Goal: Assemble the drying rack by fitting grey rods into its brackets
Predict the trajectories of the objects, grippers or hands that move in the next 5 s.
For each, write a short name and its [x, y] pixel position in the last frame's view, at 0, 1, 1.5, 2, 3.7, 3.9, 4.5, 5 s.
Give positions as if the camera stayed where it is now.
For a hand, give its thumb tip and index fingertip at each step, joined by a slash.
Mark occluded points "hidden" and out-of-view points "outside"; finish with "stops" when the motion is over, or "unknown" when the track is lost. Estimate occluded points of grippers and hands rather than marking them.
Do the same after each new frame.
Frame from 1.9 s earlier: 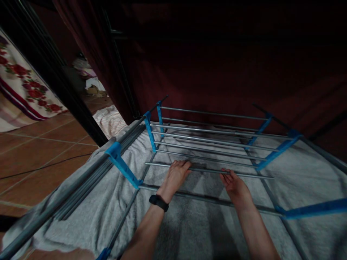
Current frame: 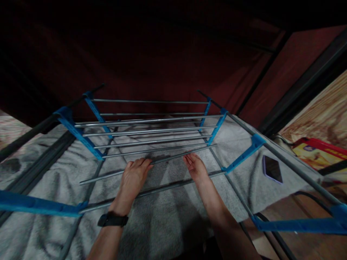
grey metal rod: [162, 160] [165, 160] [166, 158] [167, 158] [168, 153] [162, 151] [164, 153] [213, 107]
left hand: [151, 166]/[151, 164] [151, 167]/[152, 163] [151, 166]/[152, 164] [151, 167]/[153, 164] [116, 156]/[113, 158] [135, 152]/[136, 151] [134, 161]/[136, 152] [145, 154]/[134, 129]
right hand: [189, 154]/[192, 155] [190, 152]/[193, 152] [192, 150]/[193, 148] [192, 149]/[193, 148] [190, 149]/[193, 150] [190, 149]/[192, 150] [175, 155]/[170, 145] [178, 133]/[176, 131]

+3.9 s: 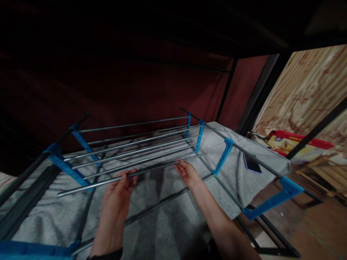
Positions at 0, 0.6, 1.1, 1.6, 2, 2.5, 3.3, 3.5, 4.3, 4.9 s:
grey metal rod: [155, 168] [155, 169] [188, 125] [176, 152] [168, 164] [160, 175] [161, 179] [160, 180] [161, 179] [161, 178]
left hand: [129, 174]/[130, 173] [133, 179]/[133, 172] [139, 173]/[127, 154] [138, 187]/[148, 171] [120, 195]/[130, 184] [123, 195]/[132, 186] [137, 193]/[140, 188] [135, 194]/[140, 190] [134, 195]/[140, 190] [132, 196]/[141, 187]
right hand: [180, 161]/[182, 161] [166, 169]/[160, 161] [165, 150]/[164, 148] [164, 158]/[165, 156] [190, 151]/[191, 149] [190, 161]/[190, 159] [191, 167]/[191, 165] stops

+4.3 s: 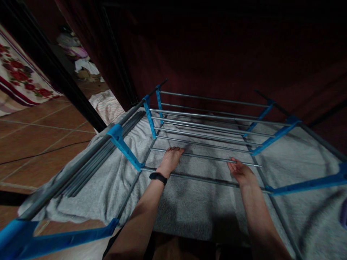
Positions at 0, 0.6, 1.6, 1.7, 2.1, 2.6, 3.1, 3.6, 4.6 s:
left hand: [179, 156]/[184, 155] [177, 155]/[185, 154] [183, 157]/[189, 155] [184, 157]/[189, 156] [185, 158]/[190, 156] [188, 157]/[194, 153] [196, 157]/[201, 151] [192, 156]/[198, 152] [187, 154]/[187, 151]
right hand: [235, 164]/[237, 160] [236, 162]/[238, 160] [233, 162]/[234, 160] [233, 162]/[234, 160] [233, 162]/[235, 161] [234, 162]/[236, 160] [240, 163]/[241, 158] [239, 161]/[241, 159] [248, 157]/[250, 158]

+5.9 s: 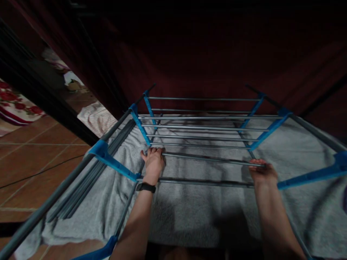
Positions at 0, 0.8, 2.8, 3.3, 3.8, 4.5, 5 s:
right hand: [264, 166]/[267, 164] [272, 162]/[274, 164] [272, 161]/[270, 156] [266, 156]/[266, 155] [247, 153]/[249, 152] [243, 153]/[245, 154] [241, 153]/[243, 154]

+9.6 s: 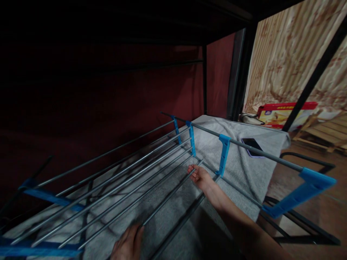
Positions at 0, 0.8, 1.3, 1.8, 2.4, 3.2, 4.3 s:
grey metal rod: [167, 198] [166, 198] [166, 199] [165, 199] [165, 200] [162, 206] [169, 205]
right hand: [193, 167]/[194, 166] [195, 163]/[195, 165] [193, 168]/[193, 166] [191, 169]/[192, 167] [191, 169]/[191, 167] [198, 166]/[195, 167] [202, 167]/[202, 167]

